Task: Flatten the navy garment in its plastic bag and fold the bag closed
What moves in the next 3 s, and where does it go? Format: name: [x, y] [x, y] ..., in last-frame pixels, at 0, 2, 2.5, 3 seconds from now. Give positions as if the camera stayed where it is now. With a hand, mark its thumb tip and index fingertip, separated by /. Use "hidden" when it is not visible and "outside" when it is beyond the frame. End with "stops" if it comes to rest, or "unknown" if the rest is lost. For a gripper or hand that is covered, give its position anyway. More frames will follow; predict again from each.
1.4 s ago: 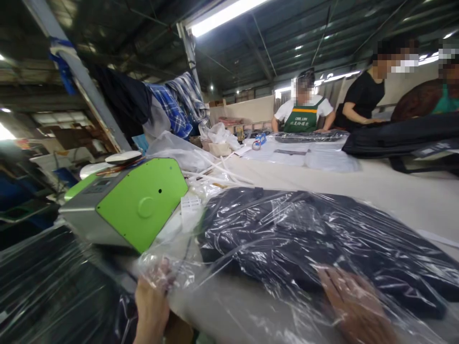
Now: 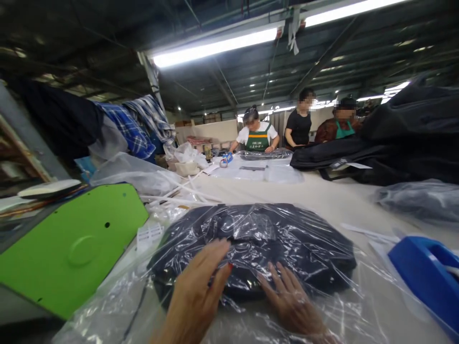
navy garment in clear plastic bag: [252, 248] [248, 243] [242, 238] [245, 252]
right hand: [271, 290]/[258, 273] [250, 236]/[251, 222] [255, 232]/[253, 223] [303, 337]/[292, 317]

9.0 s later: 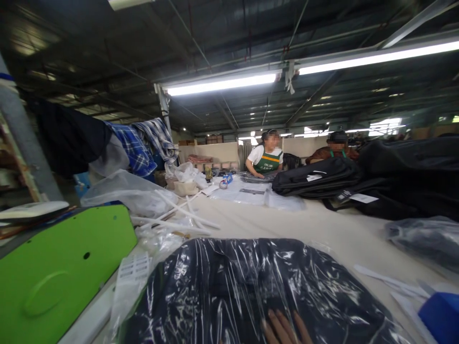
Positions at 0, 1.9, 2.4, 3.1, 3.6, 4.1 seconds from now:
navy garment in clear plastic bag: [251, 296] [264, 308] [257, 302] [266, 314] [271, 311] [264, 310]
right hand: [242, 329]/[241, 296] outside/[285, 335] unknown

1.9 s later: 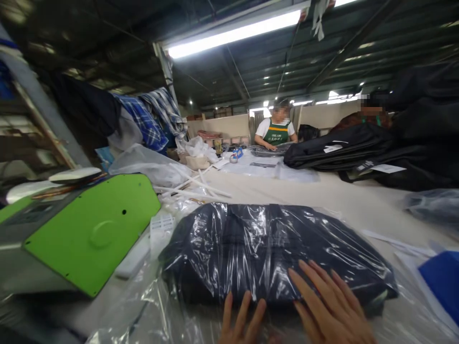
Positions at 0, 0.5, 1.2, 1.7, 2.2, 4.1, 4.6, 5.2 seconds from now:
left hand: [268, 335]/[276, 328] [137, 282]/[143, 263] [131, 271]/[126, 294] [205, 281]/[205, 255] [208, 295]/[211, 267] [154, 305]/[196, 273] [190, 297]/[197, 271] [261, 317]/[277, 288]

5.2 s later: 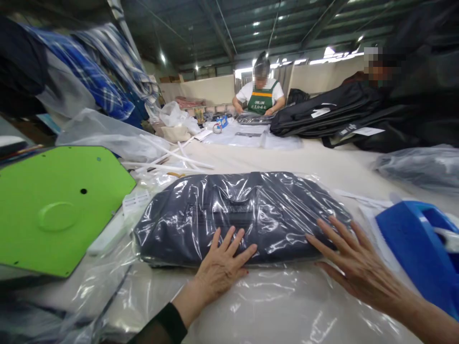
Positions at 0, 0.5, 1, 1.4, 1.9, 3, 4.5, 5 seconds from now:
navy garment in clear plastic bag: [244, 218] [242, 219] [245, 217] [237, 218] [224, 217] [233, 210] [243, 201] [246, 201]
left hand: [241, 272]/[256, 248] [246, 271]/[256, 247] [228, 230]/[242, 243] [254, 255]/[262, 246] [252, 244]/[258, 234] [264, 233]/[259, 229] [278, 246]/[289, 227] [276, 246]/[289, 228]

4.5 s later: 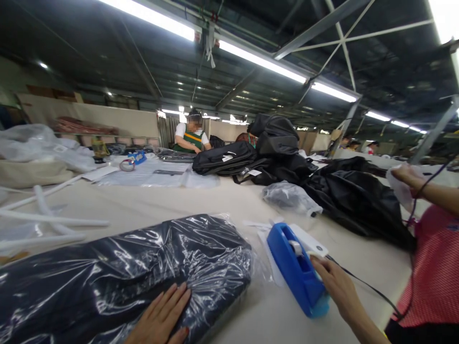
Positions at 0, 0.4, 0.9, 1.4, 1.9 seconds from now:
navy garment in clear plastic bag: [136, 277] [140, 277] [137, 280] [103, 315] [106, 314]
right hand: [312, 258]/[314, 273] [332, 273]/[330, 277] [332, 308]/[329, 311] [257, 291]/[256, 297] [221, 257]/[226, 263]

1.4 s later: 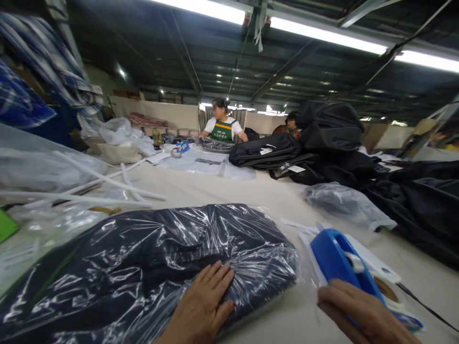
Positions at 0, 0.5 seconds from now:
right hand: [312, 295]/[309, 301] [263, 249]/[268, 255]

